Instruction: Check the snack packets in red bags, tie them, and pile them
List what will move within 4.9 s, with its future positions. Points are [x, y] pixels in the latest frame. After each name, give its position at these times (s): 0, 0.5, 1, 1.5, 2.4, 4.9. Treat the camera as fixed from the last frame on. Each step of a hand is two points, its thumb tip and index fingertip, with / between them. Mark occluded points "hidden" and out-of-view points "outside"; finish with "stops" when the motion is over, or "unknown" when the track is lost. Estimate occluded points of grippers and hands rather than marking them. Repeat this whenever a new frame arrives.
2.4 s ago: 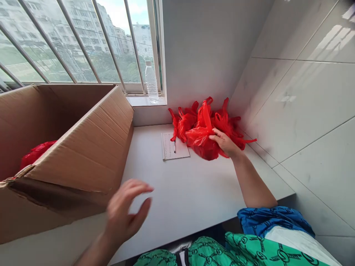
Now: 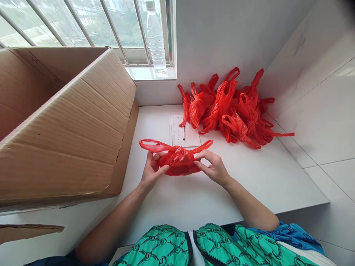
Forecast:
knotted red snack bag: [179, 161] [180, 174] [184, 179] [183, 179] [183, 180] outside
left hand: [168, 164]/[160, 145] [160, 157]/[164, 150] [182, 175]/[183, 157] [185, 180]/[186, 160] [186, 179]/[186, 161] outside
right hand: [196, 162]/[196, 162] [213, 151]/[213, 153] [188, 179]/[186, 162] [183, 185]/[183, 161] [184, 184]/[182, 161] outside

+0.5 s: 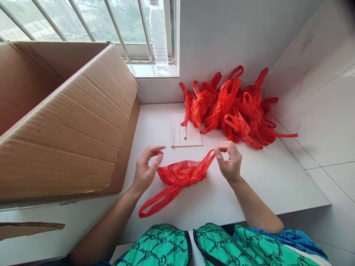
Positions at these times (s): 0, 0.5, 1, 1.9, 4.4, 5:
knotted red snack bag: [182, 174] [186, 178] [184, 178] [184, 179] outside [71, 132]
left hand: [161, 155]/[165, 148] [183, 174]/[185, 156] [186, 179]/[187, 159] [187, 178]/[187, 160] outside [62, 120]/[76, 114]
right hand: [216, 150]/[216, 153] [190, 178]/[187, 161] [184, 184]/[184, 160] [185, 183]/[184, 160] outside [123, 193]/[103, 191]

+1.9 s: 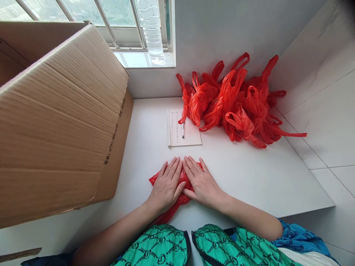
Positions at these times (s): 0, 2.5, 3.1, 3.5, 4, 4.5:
knotted red snack bag: [181, 183] hidden [47, 136] [68, 143] [48, 149] [40, 148]
knotted red snack bag: hidden hidden [72, 193] [72, 193] [72, 193] [51, 210]

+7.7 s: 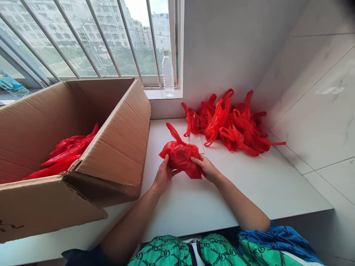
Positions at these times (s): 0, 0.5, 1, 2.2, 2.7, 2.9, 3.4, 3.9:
knotted red snack bag: [182, 157] [184, 156] [190, 150] [186, 164] [184, 166] stops
left hand: [170, 155]/[177, 155] [172, 157]/[176, 161] [171, 157]/[170, 150] [179, 162]/[181, 157] [179, 162]/[179, 158] [179, 162]/[180, 158] [177, 160]/[180, 158] [175, 159]/[179, 159]
right hand: [191, 158]/[186, 155] [194, 155]/[189, 153] [194, 160]/[190, 151] [194, 159]/[191, 154] [188, 164]/[185, 155] [188, 166]/[185, 155] [187, 171]/[184, 155] [190, 165]/[184, 155]

